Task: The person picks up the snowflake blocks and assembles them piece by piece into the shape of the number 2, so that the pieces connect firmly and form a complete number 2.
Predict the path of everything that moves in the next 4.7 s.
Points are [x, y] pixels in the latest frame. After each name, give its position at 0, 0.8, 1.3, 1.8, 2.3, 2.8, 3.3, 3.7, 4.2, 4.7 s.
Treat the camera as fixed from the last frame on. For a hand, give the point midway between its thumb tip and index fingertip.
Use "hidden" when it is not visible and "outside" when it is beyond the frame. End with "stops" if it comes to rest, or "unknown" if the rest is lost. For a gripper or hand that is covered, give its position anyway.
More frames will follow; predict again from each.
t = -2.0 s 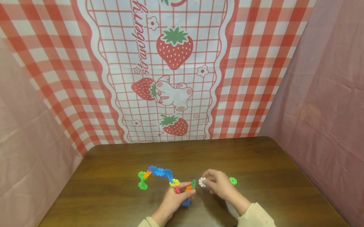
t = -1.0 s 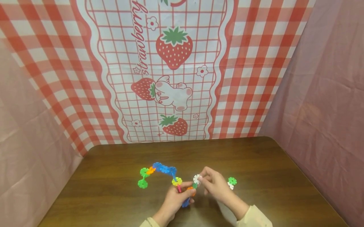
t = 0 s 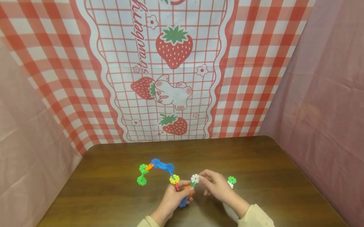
green snowflake block: [231, 180] [231, 180] [232, 179] [223, 180] [207, 176] [202, 174] [201, 177] [200, 178] [199, 175] [197, 174]
right hand: [202, 177] [232, 178] [235, 179] [225, 177] [211, 173] [206, 171] [204, 174] [203, 173] [214, 173] [228, 184]

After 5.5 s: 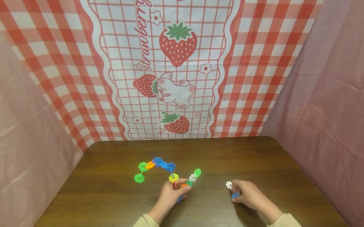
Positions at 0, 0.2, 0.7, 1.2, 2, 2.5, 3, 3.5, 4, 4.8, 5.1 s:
multicolored snowflake block assembly: [173, 178] [174, 178] [176, 180] [178, 181] [180, 182] [181, 180] [176, 180] stops
white snowflake block: [192, 178] [193, 178] [196, 181] [199, 184] [198, 185] [198, 183] [196, 182] stops
green snowflake block: [197, 173] [197, 173] [200, 176] [204, 179] [203, 180] [201, 177] stops
blue snowflake block: [235, 197] [229, 194] [215, 178] [211, 174] [207, 173] stops
white snowflake block: [229, 185] [229, 185] [229, 185] [229, 185] [229, 185] [229, 185] [229, 185] [229, 185] [231, 186] [219, 181] [215, 175]
left hand: [193, 183] [193, 183] [195, 186] [198, 188] [198, 189] [198, 188] [195, 187] stops
right hand: [235, 195] [229, 190] [219, 176] [215, 172] [209, 171] [206, 170] [212, 168] [230, 180] [232, 185] [224, 179] [219, 172]

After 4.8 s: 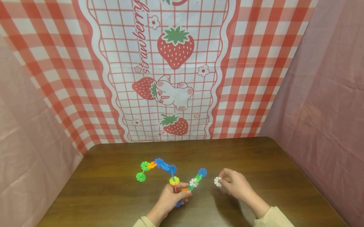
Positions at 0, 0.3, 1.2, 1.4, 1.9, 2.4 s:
multicolored snowflake block assembly: [174, 180] [175, 180] [177, 183] [177, 183] [182, 184] [181, 180]
green snowflake block: [198, 177] [198, 178] [201, 180] [201, 180] [203, 181] [203, 184]
blue snowflake block: [202, 172] [203, 173] [205, 176] [206, 176] [207, 176] [207, 179]
white snowflake block: [218, 182] [214, 175] [212, 169] [211, 169] [211, 170] [212, 175]
right hand: [222, 179] [218, 173] [213, 165] [213, 167] [212, 168] [212, 172]

